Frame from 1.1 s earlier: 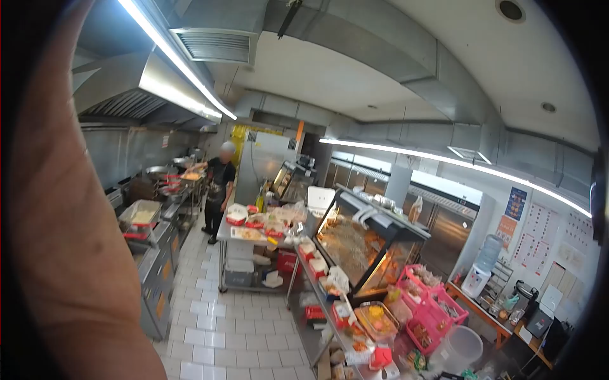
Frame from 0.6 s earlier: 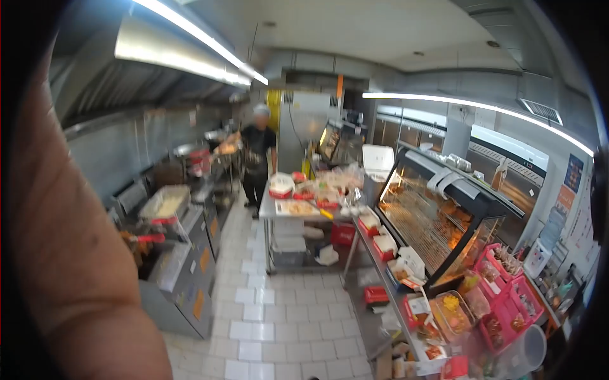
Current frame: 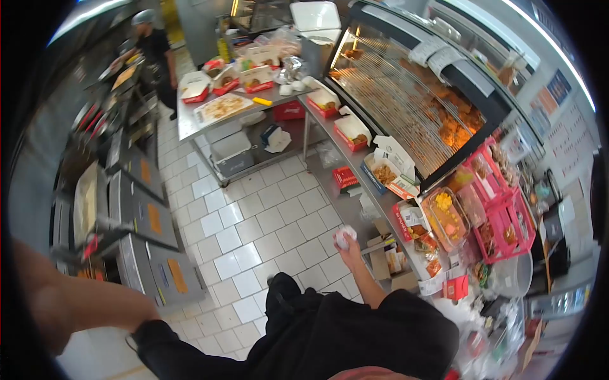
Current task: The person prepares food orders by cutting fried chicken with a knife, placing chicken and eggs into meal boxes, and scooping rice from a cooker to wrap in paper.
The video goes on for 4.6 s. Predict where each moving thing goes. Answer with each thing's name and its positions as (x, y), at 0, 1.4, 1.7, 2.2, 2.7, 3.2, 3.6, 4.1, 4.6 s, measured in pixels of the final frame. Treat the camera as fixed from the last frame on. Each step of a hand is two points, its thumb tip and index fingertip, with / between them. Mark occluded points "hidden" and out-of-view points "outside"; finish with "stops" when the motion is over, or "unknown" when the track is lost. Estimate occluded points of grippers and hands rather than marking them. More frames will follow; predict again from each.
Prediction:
paper-wrapped rice ball: (344, 237) (369, 146) (371, 143) (377, 154) (382, 164) (380, 162) (381, 150) stops
small white tray of chopped fried chicken: (383, 174) (383, 174) (385, 174) (410, 177) (402, 181) (389, 171) (384, 169) (389, 161) (389, 161)
right hand: (345, 235)/(344, 230) (398, 172)/(400, 169) (404, 173)/(401, 171) (430, 183)/(428, 177) (421, 186)/(420, 183) (409, 176)/(407, 172) (401, 173)/(400, 170) (399, 160)/(403, 159) (357, 155)/(356, 157)

